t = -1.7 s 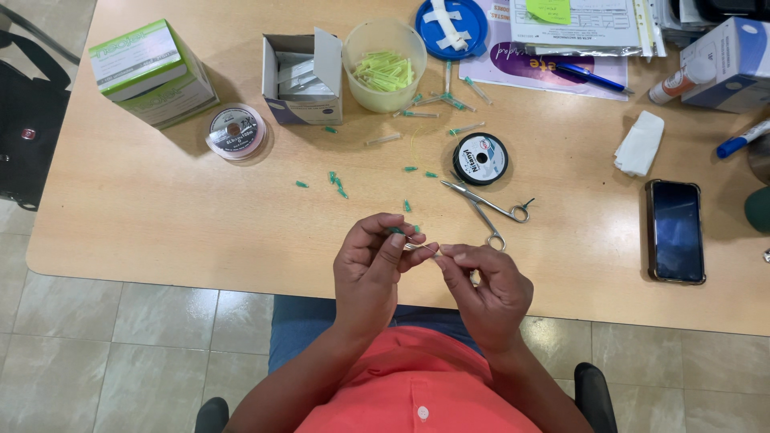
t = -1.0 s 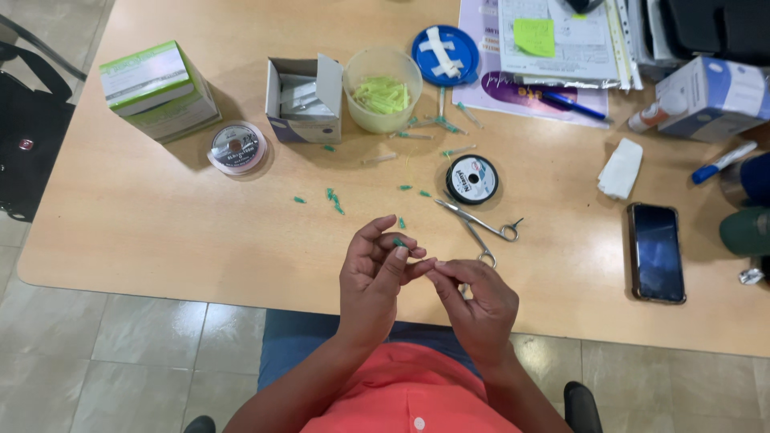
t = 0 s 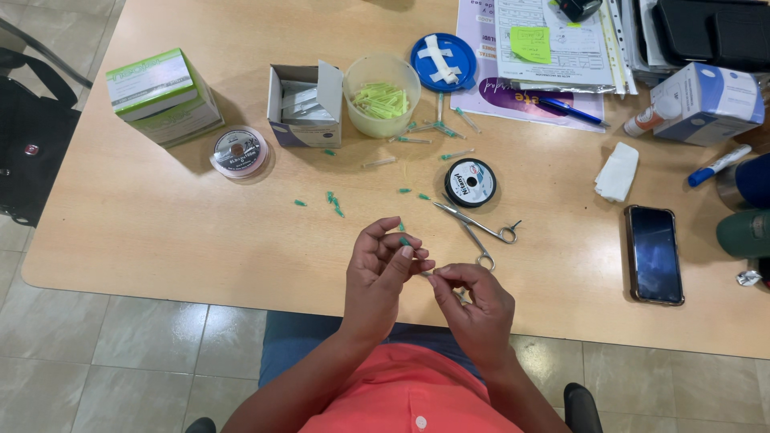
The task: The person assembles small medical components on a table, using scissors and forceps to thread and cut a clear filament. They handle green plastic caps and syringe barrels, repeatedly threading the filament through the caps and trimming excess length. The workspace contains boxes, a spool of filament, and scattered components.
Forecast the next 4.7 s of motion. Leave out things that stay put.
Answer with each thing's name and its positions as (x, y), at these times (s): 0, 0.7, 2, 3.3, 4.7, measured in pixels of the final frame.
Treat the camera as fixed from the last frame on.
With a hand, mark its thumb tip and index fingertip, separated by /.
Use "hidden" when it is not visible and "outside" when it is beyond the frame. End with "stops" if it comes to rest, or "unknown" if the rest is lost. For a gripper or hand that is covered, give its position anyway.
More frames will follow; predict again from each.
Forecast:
green needle hub: (405, 242) (402, 242) (418, 262) (405, 243) (411, 259)
thin metal needle: (421, 265) hidden hidden hidden (409, 281)
clear filament strand: (430, 274) (435, 273) hidden hidden (412, 305)
left hand: (408, 249)/(399, 223) (405, 250)/(393, 222) (413, 270)/(399, 223) (404, 249)/(408, 236) (408, 265)/(415, 252)
right hand: (437, 278)/(443, 273) (443, 280)/(447, 274) (460, 234)/(455, 238) (519, 213)/(525, 213) (443, 210)/(442, 208)

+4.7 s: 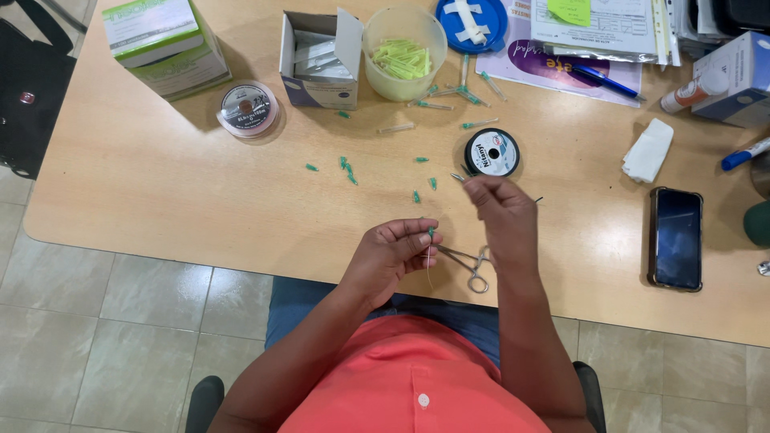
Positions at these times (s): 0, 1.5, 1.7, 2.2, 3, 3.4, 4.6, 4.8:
green needle hub: (431, 232) (432, 236) (433, 235) (433, 236) (434, 237) (403, 210) hidden hidden
thin metal needle: (428, 255) (429, 260) (430, 259) (429, 260) (431, 261) hidden (420, 219) (419, 214)
clear filament strand: (430, 279) (436, 215) (435, 223) (430, 222) (432, 221) hidden (429, 212) (427, 207)
left hand: (429, 238)/(435, 225) (432, 242)/(439, 227) (433, 241)/(438, 226) (431, 241)/(427, 222) (432, 242)/(430, 226) (405, 216)/(399, 194) (401, 221)/(403, 221) (398, 216)/(399, 215)
right hand: (469, 182)/(468, 180) (449, 207)/(447, 204) (445, 217)/(442, 205) (436, 220)/(435, 224) (439, 218)/(437, 218) (425, 243)/(424, 234) (476, 286)/(468, 262) (473, 290)/(476, 260)

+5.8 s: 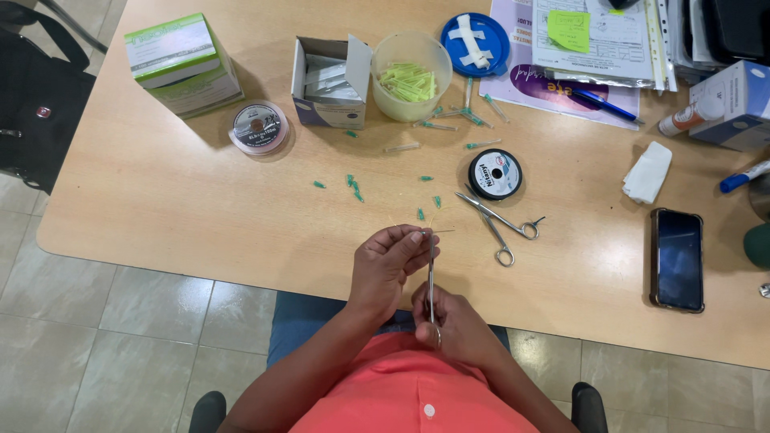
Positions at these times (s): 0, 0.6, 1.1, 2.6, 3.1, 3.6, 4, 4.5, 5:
steel forceps: (431, 286) (430, 278) (432, 280) (450, 286) (450, 276) (445, 272) stops
thin metal needle: (440, 231) (439, 238) (441, 241) (424, 214) (429, 219) (446, 242) (440, 240) (434, 237) (428, 235)
clear filament strand: hidden hidden hidden (431, 225) (441, 233) (452, 242) (435, 229) (434, 246) (466, 232)
left hand: (418, 237)/(421, 232) (419, 242)/(423, 241) (421, 244)/(426, 245) (404, 224)/(412, 225) (411, 225)/(416, 225) (431, 240)/(437, 242) (433, 243)/(439, 245) (425, 241)/(428, 238) (408, 234)/(413, 232)
right hand: (418, 330)/(419, 316) (411, 314)/(424, 315) (410, 312)/(428, 315) (442, 338)/(456, 281) (453, 313)/(466, 290) (447, 257)/(455, 242) (469, 244)/(464, 246) (439, 250)/(442, 249) (527, 225)/(523, 232)

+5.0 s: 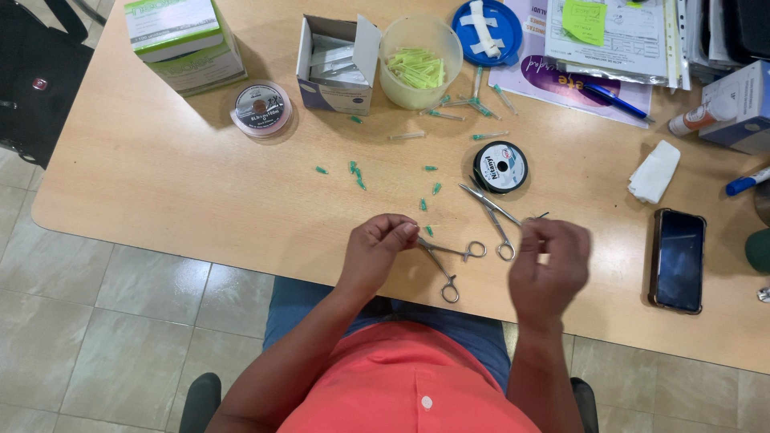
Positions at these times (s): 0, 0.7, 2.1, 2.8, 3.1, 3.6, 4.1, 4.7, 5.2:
clear filament strand: (469, 225) (439, 240) hidden hidden hidden hidden hidden (443, 241) (472, 249)
left hand: (410, 224)/(415, 223) (432, 237)/(435, 237) (415, 228)/(417, 227) (437, 240)/(440, 243) (402, 221)/(404, 220) (369, 206)/(368, 186) (475, 265)/(466, 240) (436, 249)/(435, 245) (447, 250)/(449, 250)
right hand: (532, 220)/(528, 227) (444, 241)/(446, 241) (569, 224)/(570, 224) (460, 240)/(461, 243) (553, 229)/(554, 229) (518, 229)/(524, 227) (475, 231)/(478, 237) (450, 245)/(445, 239) (491, 253)/(496, 248)

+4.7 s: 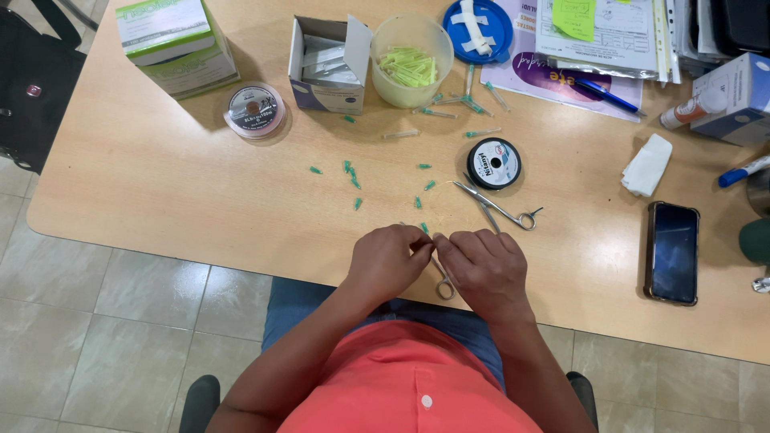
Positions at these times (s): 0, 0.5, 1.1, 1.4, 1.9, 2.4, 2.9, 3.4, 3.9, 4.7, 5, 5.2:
steel forceps: (439, 265) (439, 265) (439, 265) (439, 265) (439, 265) (439, 265) (439, 265) (431, 253) (429, 254) (430, 272) (450, 277) (454, 272)
thin metal needle: hidden hidden hidden hidden (448, 253) (450, 254) (453, 254) hidden hidden (388, 209) hidden hidden
clear filament strand: (436, 238) (464, 245) (451, 253) (450, 253) (449, 253) (453, 253) (456, 252) hidden hidden hidden hidden hidden
left hand: (429, 246)/(427, 242) (438, 246)/(441, 247) (447, 267)/(450, 261) (446, 266)/(451, 261) (447, 267)/(453, 262) (447, 267)/(452, 262) (446, 266)/(452, 261) (392, 211)/(396, 205) (395, 215)/(400, 212) (387, 210)/(391, 205) (394, 214)/(401, 211) (421, 215)/(430, 213)
right hand: (442, 241)/(437, 236) (482, 248)/(487, 243) (459, 243)/(455, 248) (458, 242)/(450, 244) (456, 245)/(452, 248) (460, 241)/(456, 244) (464, 236)/(462, 238) (441, 287)/(446, 260) (445, 288)/(446, 257) (451, 293)/(450, 267) (456, 335)/(440, 294) (500, 341)/(429, 301)

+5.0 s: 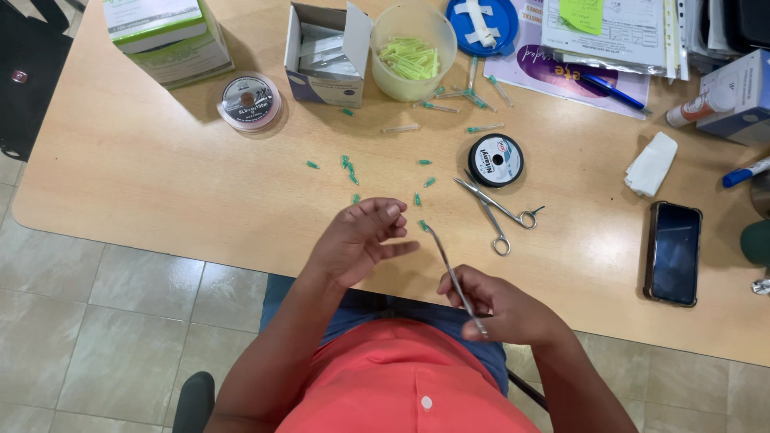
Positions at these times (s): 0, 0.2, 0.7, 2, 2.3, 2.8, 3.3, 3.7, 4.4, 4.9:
steel forceps: (455, 279) (459, 275) (465, 288) hidden (484, 221) (454, 231) (458, 236) (457, 241) stops
left hand: (396, 211)/(403, 207) (425, 212)/(434, 210) (423, 192)/(430, 190) (401, 178)/(403, 176) (433, 195)/(436, 190) (437, 203)/(441, 199) (442, 215)/(447, 211) (444, 220)/(448, 217) (439, 222)/(442, 217) (435, 222)/(439, 217)
right hand: (458, 336)/(442, 292) (504, 344)/(430, 300) (492, 356)/(432, 302) outside (486, 263)/(443, 246) (479, 272)/(422, 265) (509, 277)/(431, 279) (505, 283)/(435, 288) (498, 281)/(441, 292) (480, 281)/(448, 295)

